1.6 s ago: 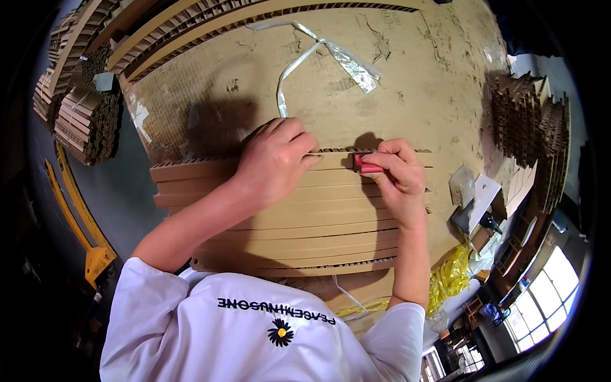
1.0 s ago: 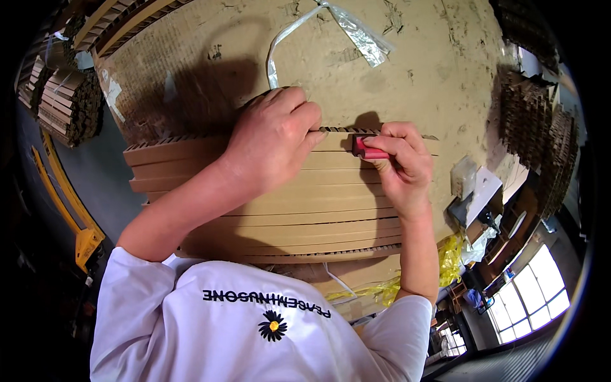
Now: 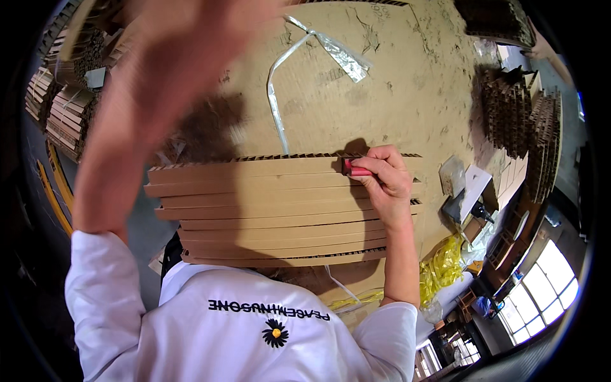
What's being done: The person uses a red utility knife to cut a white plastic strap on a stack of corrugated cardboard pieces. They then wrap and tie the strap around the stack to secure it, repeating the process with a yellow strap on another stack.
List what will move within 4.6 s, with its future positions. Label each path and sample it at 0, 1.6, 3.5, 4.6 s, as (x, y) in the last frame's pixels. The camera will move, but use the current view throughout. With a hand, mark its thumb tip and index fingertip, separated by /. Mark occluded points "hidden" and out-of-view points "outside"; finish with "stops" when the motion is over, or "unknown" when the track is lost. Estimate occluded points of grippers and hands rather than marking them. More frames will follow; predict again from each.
red utility knife: (356, 166) (358, 181) (359, 197) (355, 195)
corrugated cardboard strip: (291, 166) (322, 94) hidden hidden
corrugated cardboard strip: (291, 182) (291, 182) (228, 75) hidden
corrugated cardboard strip: (291, 196) (291, 196) (291, 196) (310, 194)
left hand: outside (279, 65)/(278, 35) outside (297, 192)/(295, 185)
right hand: (356, 173)/(356, 164) (360, 187)/(360, 176) (359, 201)/(361, 192) (358, 198)/(358, 190)

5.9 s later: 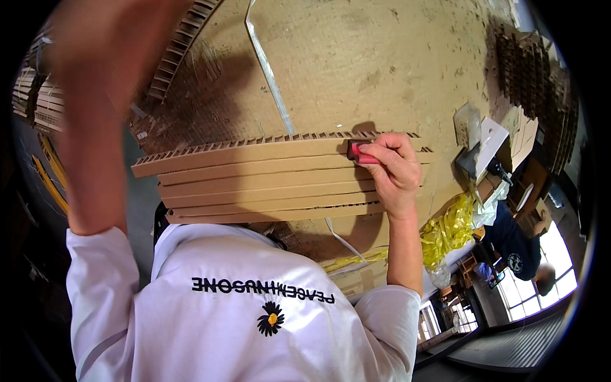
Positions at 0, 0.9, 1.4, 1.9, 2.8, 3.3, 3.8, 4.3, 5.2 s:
red utility knife: (363, 152) (362, 150) (410, 150) (356, 166) (350, 164) (354, 162) (359, 178) (356, 176) (363, 175)
corrugated cardboard strip: (286, 149) (312, 147) (311, 147) hidden hidden hidden hidden hidden hidden
corrugated cardboard strip: (291, 165) (291, 165) (291, 165) (291, 165) (316, 161) (318, 161) hidden hidden hidden
corrugated cardboard strip: (291, 180) (291, 180) (291, 180) (291, 180) (291, 180) (291, 180) (291, 180) (320, 174) (319, 173)
left hand: outside (300, 144)/(299, 136) (303, 139)/(301, 134) unknown
right hand: (362, 158)/(365, 148) (366, 154)/(364, 144) (392, 157)/(404, 147) (356, 171)/(357, 162) (354, 167)/(352, 159) (362, 166)/(363, 158) (358, 183)/(362, 176) (356, 179)/(359, 172) (369, 179)/(372, 171)

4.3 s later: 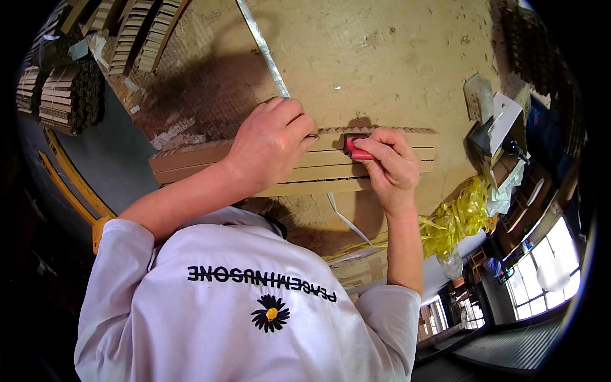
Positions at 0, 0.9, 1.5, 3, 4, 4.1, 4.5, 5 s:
red utility knife: (358, 147) (367, 148) (361, 165) (384, 163) (372, 174) (371, 174) (371, 173) (372, 192)
corrugated cardboard strip: (319, 142) (318, 142) (314, 130) (245, 43) hidden hidden hidden hidden
corrugated cardboard strip: (305, 159) (305, 159) (305, 159) (317, 151) (258, 74) stops
corrugated cardboard strip: (301, 174) (301, 174) (301, 174) (301, 174) (301, 174) (301, 174) (309, 163) (317, 90)
left hand: (308, 141)/(309, 133) (310, 136)/(307, 131) (302, 125)/(297, 121) (308, 150)/(306, 144) unknown
right hand: (359, 151)/(362, 142) (373, 151)/(376, 141) (361, 167)/(364, 158) (381, 163)/(389, 156) (369, 174)/(372, 168) (368, 174)/(371, 168) (369, 172)/(373, 167) (369, 192)/(374, 184)

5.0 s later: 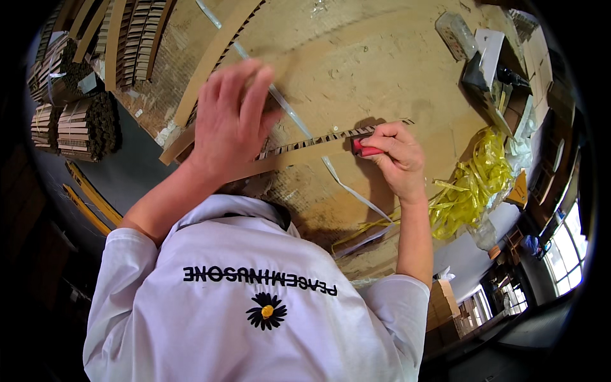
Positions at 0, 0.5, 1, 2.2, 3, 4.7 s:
red utility knife: (365, 146) (361, 147) (363, 146) (397, 192) stops
corrugated cardboard strip: (286, 62) (254, 67) (254, 67) hidden hidden hidden
corrugated cardboard strip: (298, 156) (306, 151) (310, 151) hidden hidden hidden
left hand: (275, 119)/(274, 84) (287, 168)/(297, 146) (285, 164)/(299, 145) (237, 98)/(210, 42) outside unknown
right hand: (367, 153)/(368, 142) (365, 152)/(365, 143) (370, 151)/(365, 144) (331, 153)/(344, 147) (211, 19)/(247, 20) unknown

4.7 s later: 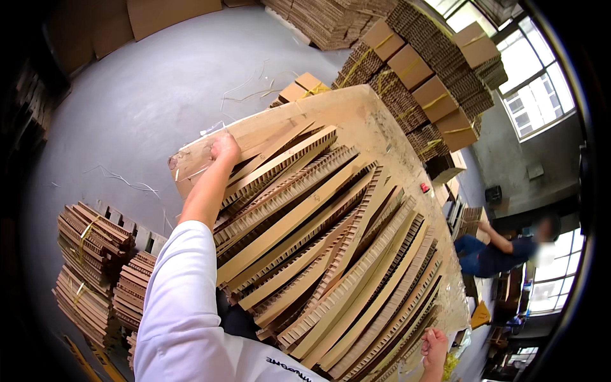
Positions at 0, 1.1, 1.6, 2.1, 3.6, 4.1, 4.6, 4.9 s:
white plastic strap: (199, 172) (484, 336) (487, 351) (488, 337) (475, 356) (447, 365) (443, 359) (444, 357)
bundle of cardboard strips: (329, 258) (385, 317) (416, 354) (410, 349) (412, 373) stops
left hand: (237, 143)/(229, 143) (493, 312)/(487, 315) (492, 368)/(488, 367) (484, 330)/(480, 335) (488, 367)/(484, 367) (461, 376)/(461, 371) (445, 367)/(453, 366) (449, 354)/(452, 351)
right hand: (431, 331)/(428, 332) (494, 337)/(494, 329) (495, 375)/(498, 368) outside/(496, 381) (454, 362)/(450, 363) (447, 372)/(444, 370) stops

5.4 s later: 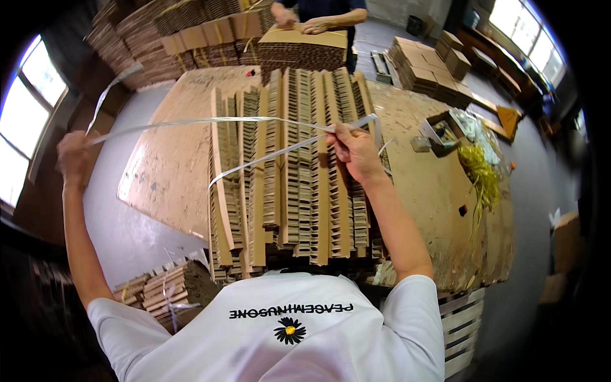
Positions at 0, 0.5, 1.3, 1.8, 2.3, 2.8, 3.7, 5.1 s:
white plastic strap: (305, 127) (321, 133) (321, 137) (327, 127) (334, 126) (333, 131) (345, 142) (307, 143)
left hand: (96, 145)/(90, 141) (301, 148)/(300, 122) (303, 154)/(294, 157) (323, 122)/(330, 125) (330, 129)/(324, 131) (331, 133)/(324, 135) (333, 145)/(324, 148) (310, 142)/(314, 126)
right hand: (342, 124)/(329, 132) (349, 123)/(335, 127) (327, 140)/(324, 132) (340, 128)/(339, 127) (338, 122)/(337, 129) (332, 127)/(335, 139) (378, 128)/(369, 144) (334, 139)/(335, 148)

